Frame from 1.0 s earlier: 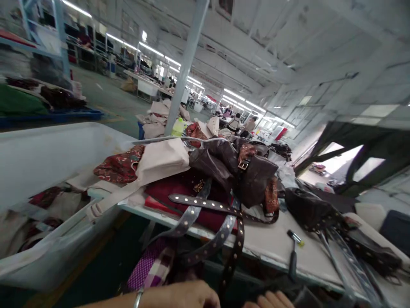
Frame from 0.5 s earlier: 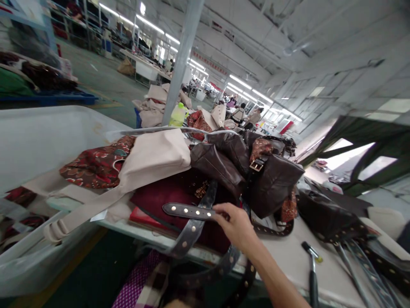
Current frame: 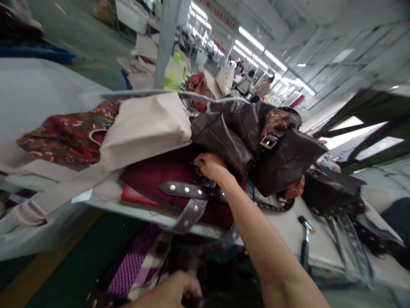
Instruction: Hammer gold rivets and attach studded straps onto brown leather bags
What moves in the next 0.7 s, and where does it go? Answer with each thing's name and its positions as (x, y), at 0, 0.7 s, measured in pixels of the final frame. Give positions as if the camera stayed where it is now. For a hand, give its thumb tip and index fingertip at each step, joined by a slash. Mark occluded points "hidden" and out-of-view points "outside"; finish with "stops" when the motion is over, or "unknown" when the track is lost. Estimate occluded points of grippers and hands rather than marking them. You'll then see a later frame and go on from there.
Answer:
brown leather bag with patterned lining: (224, 287) outside
left hand: outside/(197, 303) outside
right hand: (195, 163)/(193, 164) outside

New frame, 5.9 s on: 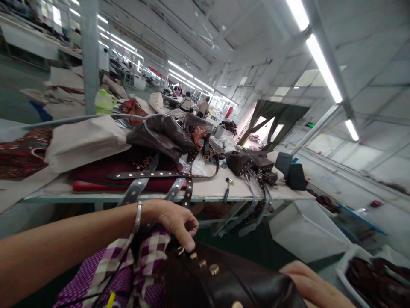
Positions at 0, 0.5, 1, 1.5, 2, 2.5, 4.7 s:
brown leather bag with patterned lining: (227, 281) (215, 237) (140, 240) (120, 235) (119, 226) (118, 218) (111, 241)
left hand: (189, 258)/(185, 237) (198, 195)/(195, 197) (87, 248)/(111, 254) (46, 219)/(77, 207) unknown

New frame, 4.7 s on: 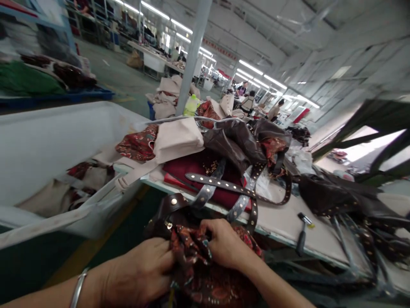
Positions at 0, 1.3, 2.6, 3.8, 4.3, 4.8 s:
brown leather bag with patterned lining: (189, 252) (188, 224) hidden (181, 268) (179, 270) (178, 268)
right hand: (204, 243)/(202, 243) (204, 254)/(194, 232) (212, 162)/(211, 162) (205, 245)/(198, 244) (199, 244)/(193, 242) (194, 240)/(193, 237)

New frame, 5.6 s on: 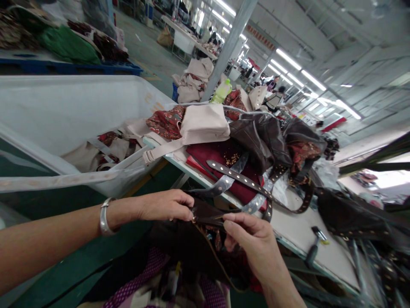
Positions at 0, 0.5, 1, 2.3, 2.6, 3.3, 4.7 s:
brown leather bag with patterned lining: (199, 242) (201, 232) (205, 222) hidden (245, 197) (246, 203) (236, 213)
small mallet with black handle: (315, 245) (315, 245) (315, 245) (315, 245) (315, 245) (315, 245) (303, 215)
dark brown studded strap: (263, 192) (263, 192) (263, 192) (267, 193) (269, 186) stops
right hand: (223, 221)/(219, 221) (242, 242)/(236, 244) (219, 229)/(222, 227) (305, 204)/(300, 201) (270, 179)/(266, 176) (300, 219)/(309, 219) (278, 230)/(286, 214)

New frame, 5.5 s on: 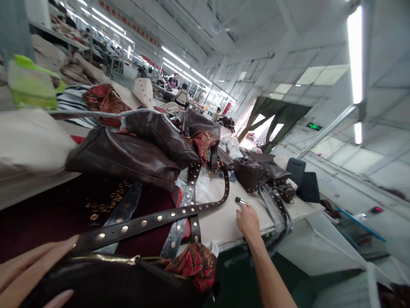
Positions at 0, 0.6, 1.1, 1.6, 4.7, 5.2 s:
small mallet with black handle: (243, 210) (245, 219) stops
dark brown studded strap: (173, 216) (172, 214) (177, 218) (176, 224) (219, 205) (219, 205)
right hand: (238, 211)/(236, 205) (199, 202)/(195, 203) (197, 204)/(195, 205) (193, 205)/(193, 209) (129, 293)/(122, 284) (87, 226)/(83, 225)

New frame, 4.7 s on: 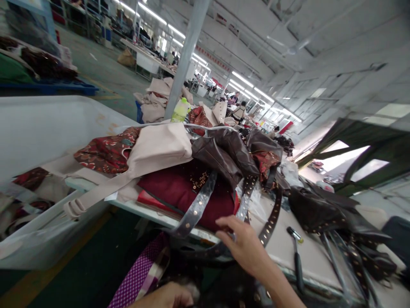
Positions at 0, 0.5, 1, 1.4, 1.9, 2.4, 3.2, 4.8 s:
right hand: (218, 235)/(214, 228) (192, 189)/(190, 188) (210, 205)/(209, 207) outside outside outside outside outside

